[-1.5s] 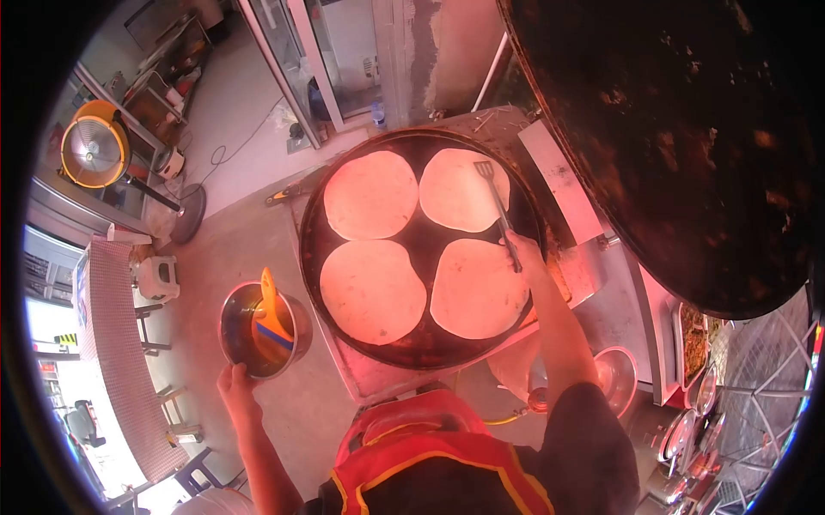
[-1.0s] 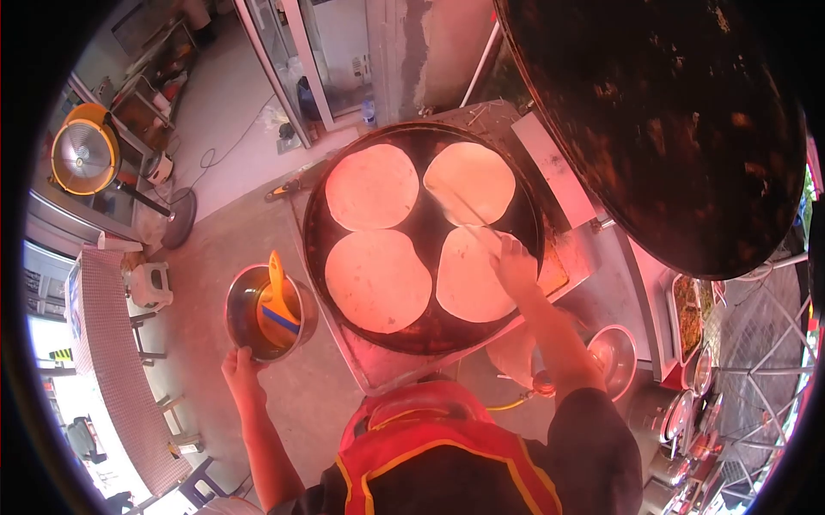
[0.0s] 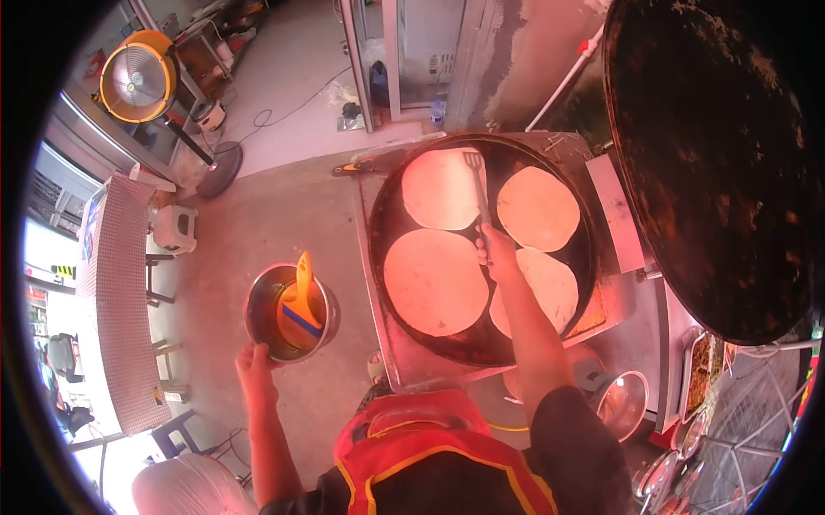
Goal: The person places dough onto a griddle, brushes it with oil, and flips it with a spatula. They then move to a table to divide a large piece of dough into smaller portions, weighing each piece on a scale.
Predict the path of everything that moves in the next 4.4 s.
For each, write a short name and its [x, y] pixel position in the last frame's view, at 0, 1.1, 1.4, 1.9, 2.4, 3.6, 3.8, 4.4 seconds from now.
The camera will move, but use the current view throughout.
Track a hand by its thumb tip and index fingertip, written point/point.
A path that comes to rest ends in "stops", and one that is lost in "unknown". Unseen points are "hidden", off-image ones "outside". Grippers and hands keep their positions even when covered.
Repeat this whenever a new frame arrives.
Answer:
metal spatula tongs: [482, 203] [504, 263] [475, 245] [483, 252] [529, 367] [493, 358] [513, 385] [476, 367]
right hand: [485, 225]/[480, 229] [525, 284]/[516, 293] [488, 268]/[482, 274] [498, 271]/[492, 280] [559, 392]/[555, 406] [516, 404]/[517, 400] [536, 415]/[531, 424] [495, 405]/[488, 409]

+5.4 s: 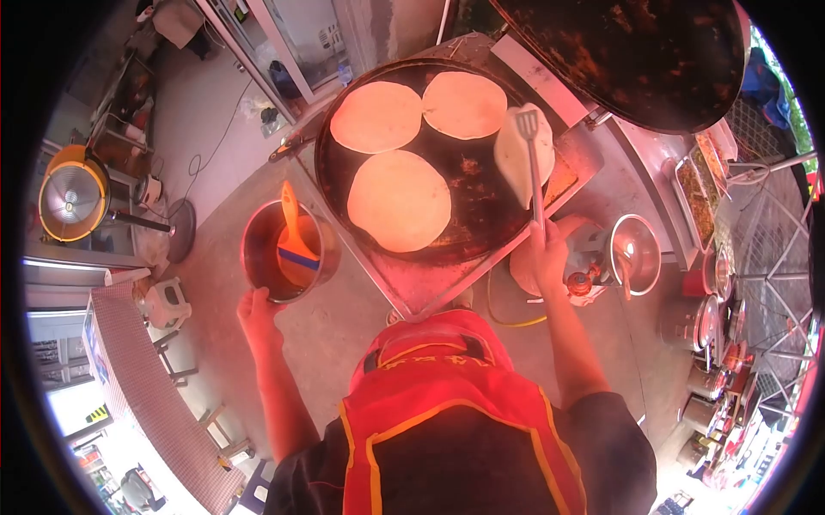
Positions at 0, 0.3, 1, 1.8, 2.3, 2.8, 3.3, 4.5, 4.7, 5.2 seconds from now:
metal spatula tongs: [535, 178] [476, 233] [489, 250] [488, 261] [649, 192] hidden hidden hidden hidden hidden
steel oil pot: [289, 251] [292, 248] [295, 246] [303, 240] [320, 217] [349, 210] [399, 197] [367, 189] [345, 192] [306, 204]
orange oil brush with blue band: [295, 241] [298, 240] [300, 238] [309, 232] [326, 200] [353, 195] [408, 192] [411, 121] [409, 102] [508, 76]
round flatbread: [523, 153] [494, 173] [495, 174] [491, 177] stops
left hand: [262, 289]/[270, 287] [265, 286]/[272, 285] [267, 284]/[273, 283] [274, 276]/[279, 276] [291, 252]/[295, 253] [318, 247]/[320, 249] [351, 224]/[357, 223] [332, 212]/[338, 219] [314, 225]/[322, 229] [281, 235]/[290, 235]
right hand: [535, 224]/[535, 224] [510, 278]/[518, 271] [490, 281]/[485, 290] [491, 302]/[485, 316] [633, 217]/[640, 219] [638, 157]/[650, 162] [440, 174]/[444, 139] [432, 108]/[425, 110] [419, 93]/[416, 96] [501, 73]/[502, 76]

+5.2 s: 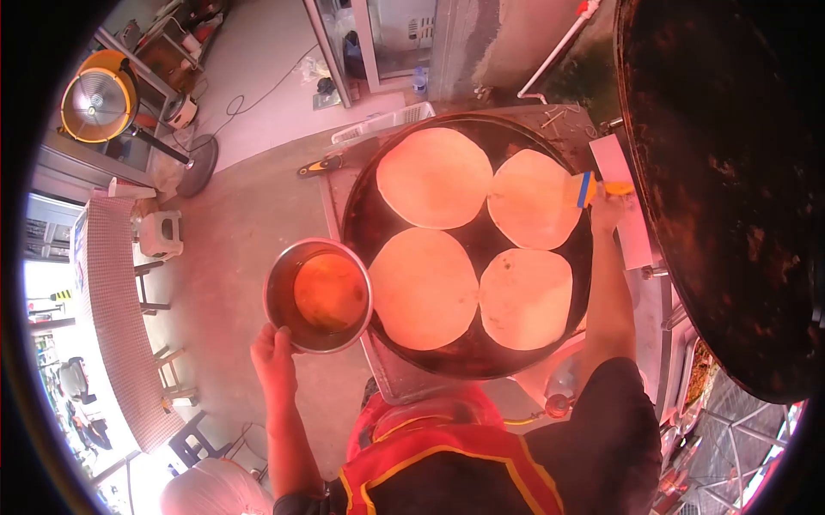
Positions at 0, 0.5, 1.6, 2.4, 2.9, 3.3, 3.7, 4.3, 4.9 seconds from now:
steel oil pot: [318, 295] [324, 298] [313, 325] [281, 326] [272, 320] [270, 320] [269, 325] [264, 343] [280, 343]
orange oil brush with blue band: [596, 189] [548, 214] [538, 332] [378, 212] [373, 168] [458, 120] [443, 227] [420, 291] [399, 349]
left hand: [282, 327]/[293, 327] [286, 329]/[298, 328] [274, 351]/[285, 345] [251, 354]/[261, 357] [247, 352]/[256, 350] [244, 353]/[254, 352] [242, 355]/[252, 358] [238, 370]/[247, 372] [251, 369]/[259, 369]
right hand: [590, 183]/[589, 185] [557, 207]/[554, 216] [544, 335]/[542, 335] [387, 211]/[394, 213] [371, 174]/[377, 169] [449, 125]/[455, 127] [432, 227]/[439, 221] [437, 289]/[451, 286] [396, 354]/[401, 345]

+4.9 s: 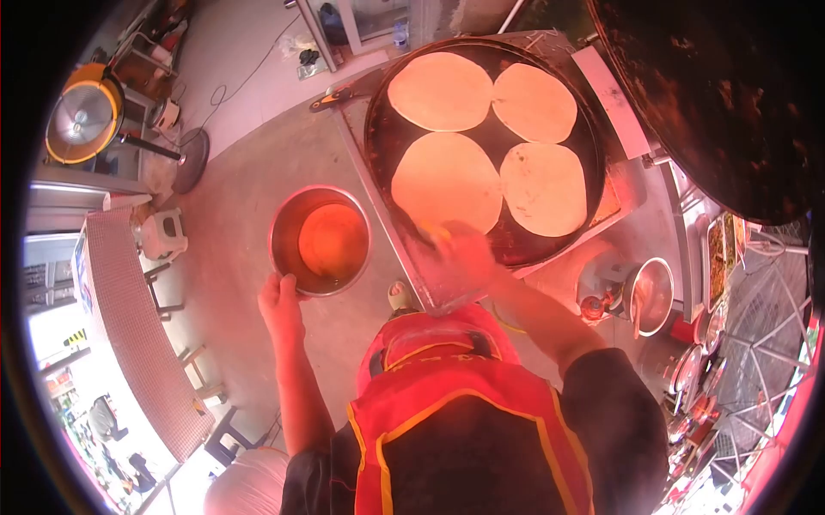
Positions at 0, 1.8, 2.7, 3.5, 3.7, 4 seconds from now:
steel oil pot: [320, 239] [352, 229] [203, 236] [161, 74] [169, 41] [168, 11]
orange oil brush with blue band: [440, 234] [376, 203] [214, 222] [170, 66] [177, 32] [175, 3]
large round griddle lid: [703, 93] [706, 63] [529, 36] [374, 1] hidden hidden
left hand: [289, 275]/[297, 276] [322, 270]/[330, 270] [186, 260]/[193, 266] [143, 92]/[146, 96] [153, 55]/[155, 60] [155, 22]/[157, 25]

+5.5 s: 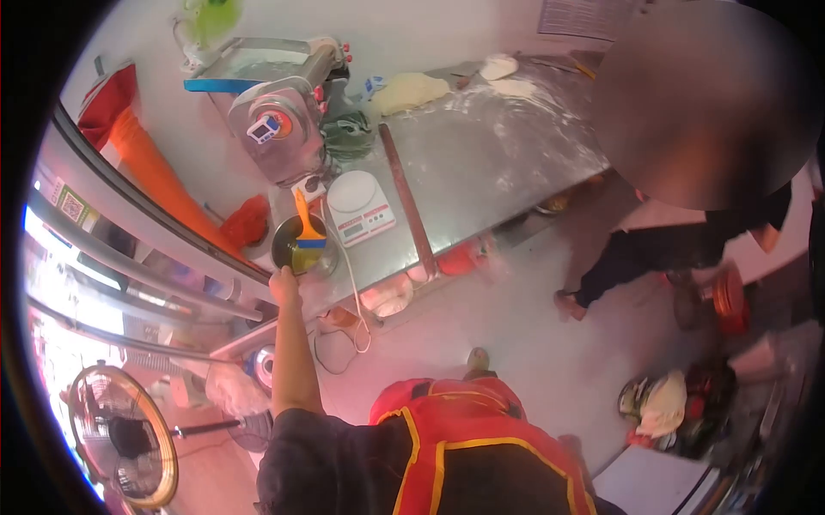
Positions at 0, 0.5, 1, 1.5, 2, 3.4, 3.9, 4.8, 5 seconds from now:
orange oil brush with blue band: [308, 232] [300, 215] stops
white digital kitchen scale: [360, 207] [360, 207] [360, 207] [355, 206] [426, 168] [412, 194] stops
yellow dough scraper: hidden hidden hidden [585, 69] [585, 69] [585, 69] [585, 69] [584, 70] [582, 52]
left hand: [286, 268]/[293, 275] [393, 219]/[379, 211] [384, 228]/[375, 236] [350, 236]/[351, 240] [427, 195]/[421, 193] [527, 120]/[516, 109] [536, 108]/[522, 99] [535, 106]/[520, 99] unknown
right hand: [554, 439]/[553, 442] [584, 236]/[584, 235] [559, 162]/[555, 160] [471, 146]/[463, 146] [470, 157]/[464, 161] [593, 97]/[594, 96] [585, 78]/[590, 77] [593, 77]/[593, 74] [592, 61]/[592, 57]

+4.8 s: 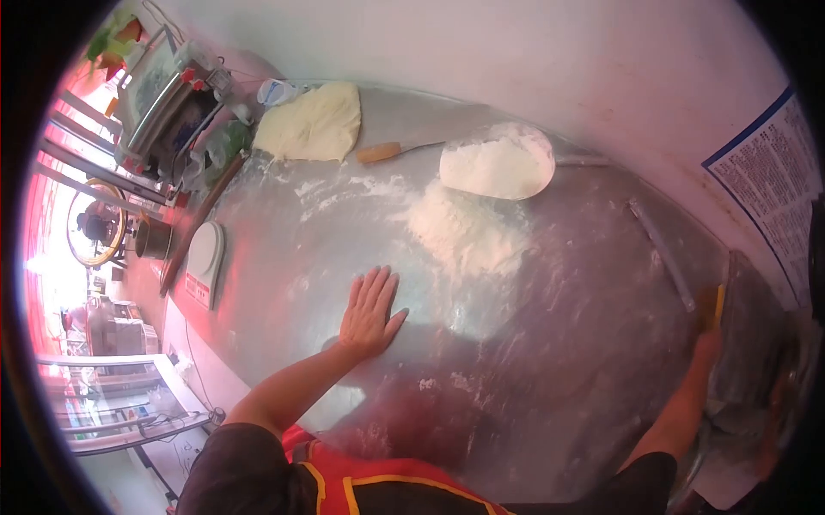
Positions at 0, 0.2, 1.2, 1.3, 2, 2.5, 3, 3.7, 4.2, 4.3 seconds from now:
yellow dough scraper: [712, 306] [737, 288] [353, 249] [331, 203] [343, 113] [289, 83] [357, 110] [286, 88] [332, 142] [327, 147]
large lump of dough: [309, 125] [309, 125] [309, 125] [309, 125] [315, 127] [294, 129] [296, 133] [287, 136] [276, 142] [271, 141]
cleaver with wooden handle: [410, 148] [410, 148] [437, 170] [443, 158] stops
right hand: [708, 333]/[716, 327] [730, 321]/[739, 315] [352, 293]/[393, 274] [334, 237]/[371, 222] [346, 127]/[362, 115] [297, 115]/[305, 105] [371, 119]/[392, 87] [298, 115]/[307, 81] [346, 156]/[372, 116] [338, 164]/[364, 125]

